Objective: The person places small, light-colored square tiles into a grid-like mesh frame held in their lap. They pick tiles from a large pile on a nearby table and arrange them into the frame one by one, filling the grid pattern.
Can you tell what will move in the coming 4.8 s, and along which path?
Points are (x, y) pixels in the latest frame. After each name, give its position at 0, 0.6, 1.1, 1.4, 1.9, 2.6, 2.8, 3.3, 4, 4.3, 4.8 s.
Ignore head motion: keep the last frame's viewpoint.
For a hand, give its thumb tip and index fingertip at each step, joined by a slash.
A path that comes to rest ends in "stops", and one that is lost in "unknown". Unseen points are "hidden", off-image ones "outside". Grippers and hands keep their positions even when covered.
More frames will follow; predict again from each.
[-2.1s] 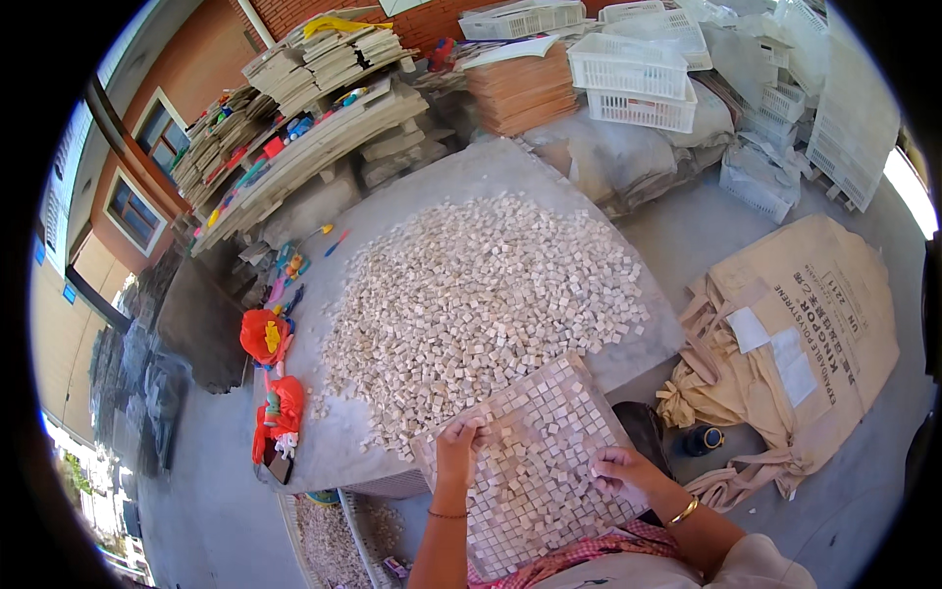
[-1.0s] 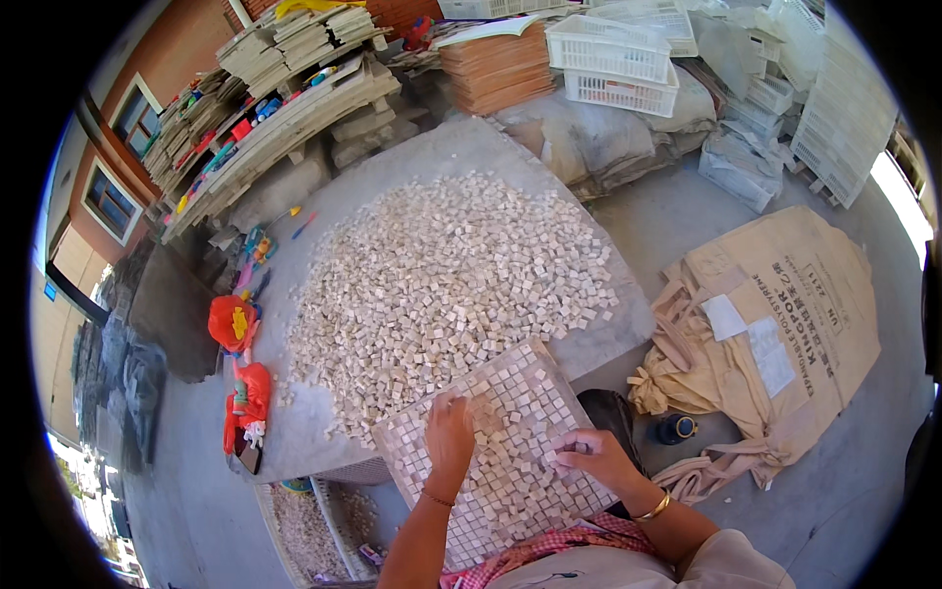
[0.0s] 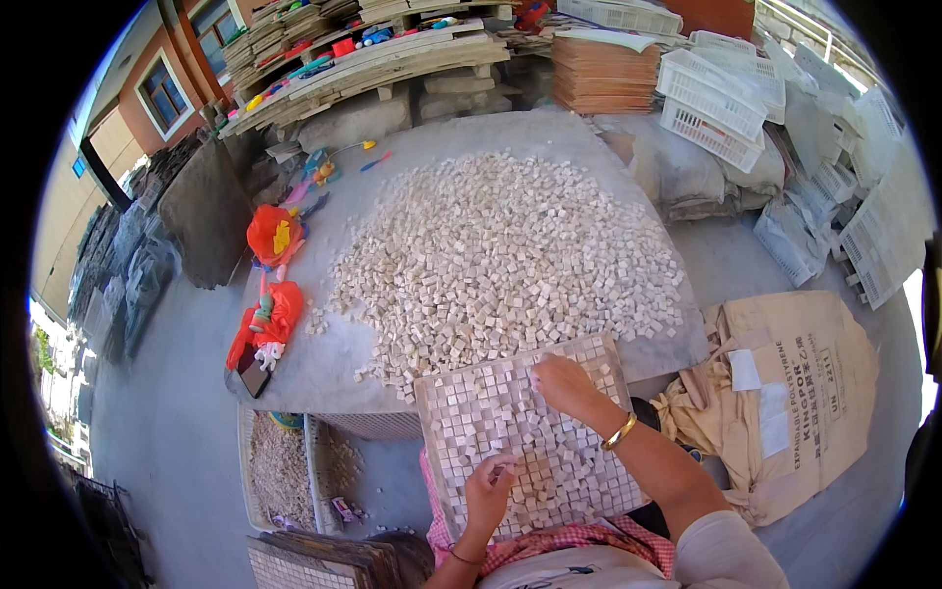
left hand: (510, 467)/(514, 458) (504, 454)/(509, 450) (494, 387)/(497, 377) (488, 383)/(489, 377) (458, 387)/(458, 382) (478, 382)/(475, 372) (472, 376)/(469, 370) (462, 404)/(466, 394) (463, 382)/(463, 364) stops
right hand: (539, 381)/(543, 383) (544, 388)/(545, 386) (577, 455)/(577, 448) (603, 467)/(601, 463) (609, 465)/(608, 460) (609, 463)/(608, 458) (615, 461)/(614, 455) (608, 462)/(608, 457) (604, 465)/(602, 461) stops

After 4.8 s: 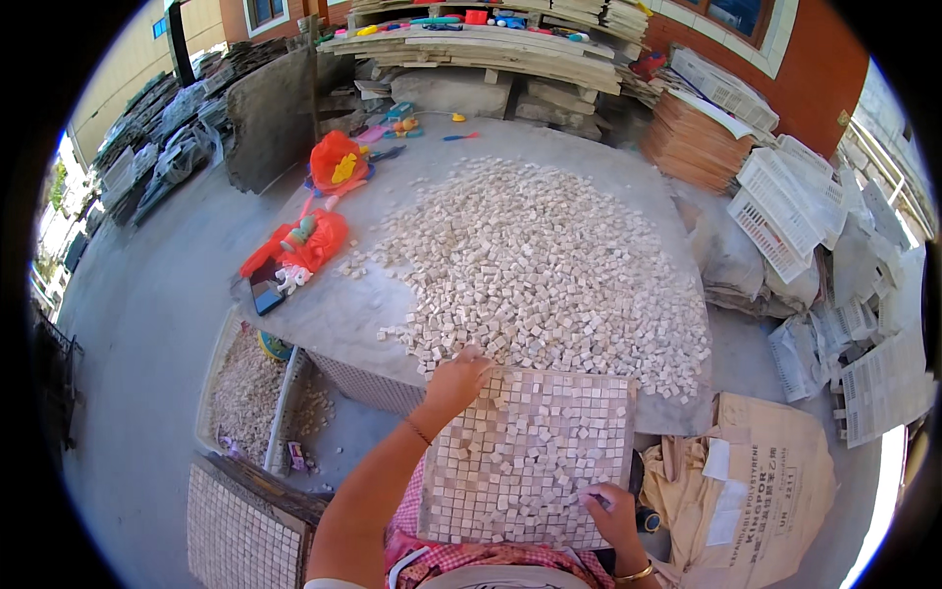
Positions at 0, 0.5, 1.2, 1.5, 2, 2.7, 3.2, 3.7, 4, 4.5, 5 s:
handful of small light tiles: hidden hidden hidden hidden (480, 524) (473, 515) (470, 515) (470, 514) (464, 508) (414, 492) hidden
left hand: (485, 375)/(488, 364) (469, 380)/(484, 363) (486, 410)/(494, 399) (539, 474)/(553, 491) (479, 501)/(495, 511) (470, 493)/(488, 500) (469, 493)/(484, 501) (467, 493)/(484, 500) (460, 487)/(478, 490) (401, 473)/(412, 471) (336, 423)/(330, 411)
right hand: (584, 497)/(583, 494) (584, 498)/(584, 495) (578, 496)/(578, 492) (558, 499)/(552, 491) (477, 377)/(478, 366) (495, 391)/(489, 384) (501, 390)/(498, 384) (493, 394)/(497, 384) (478, 433)/(483, 429) (471, 507)/(463, 482) (621, 487)/(632, 472)

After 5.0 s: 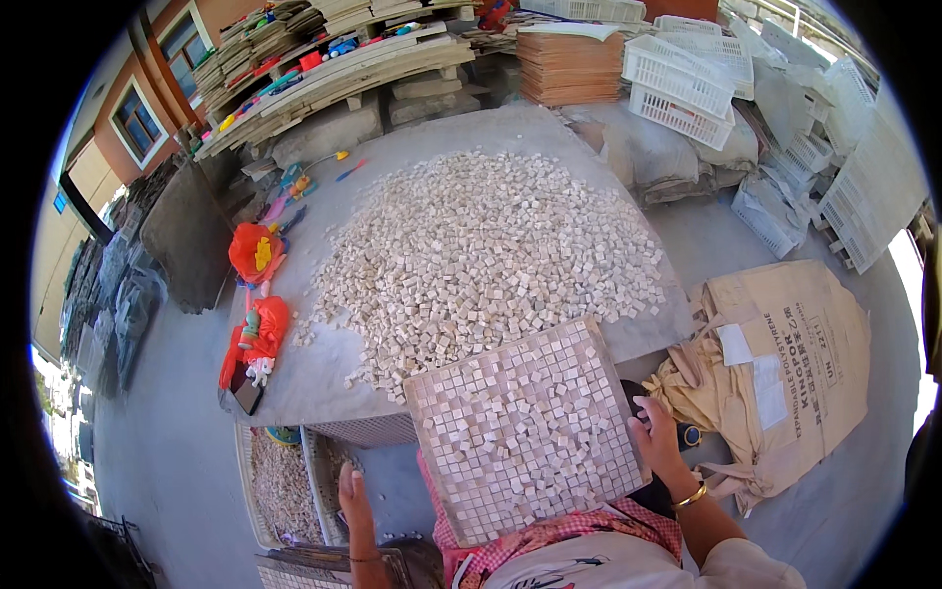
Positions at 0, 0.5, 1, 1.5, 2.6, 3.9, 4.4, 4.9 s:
square mosaic grid frame: (525, 431) (524, 427) (528, 436) (537, 459) (543, 466) (531, 434) (532, 434) (539, 427)
left hand: (353, 475)/(345, 467) (526, 518)/(514, 482) (452, 481)/(433, 456) (431, 519)/(439, 508) (438, 524)/(445, 513) (467, 408)/(458, 385) (467, 408)/(458, 385) (473, 404)/(461, 384)
right hand: (632, 422)/(635, 403) (584, 493)/(585, 448) (622, 414)/(630, 388) (658, 461)/(652, 447) (662, 467)/(654, 455) (463, 336)/(449, 283) (456, 311)/(450, 279) (461, 283)/(464, 265)

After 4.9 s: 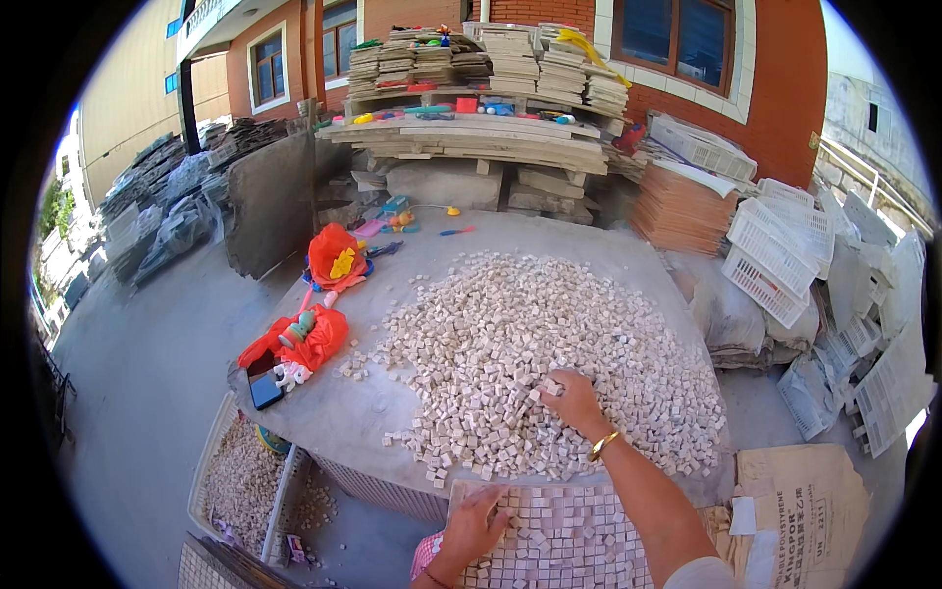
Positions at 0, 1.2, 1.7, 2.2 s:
right hand: (539, 392)/(547, 375) (477, 416)/(481, 379) (517, 386)/(522, 362) (516, 402)/(524, 364)

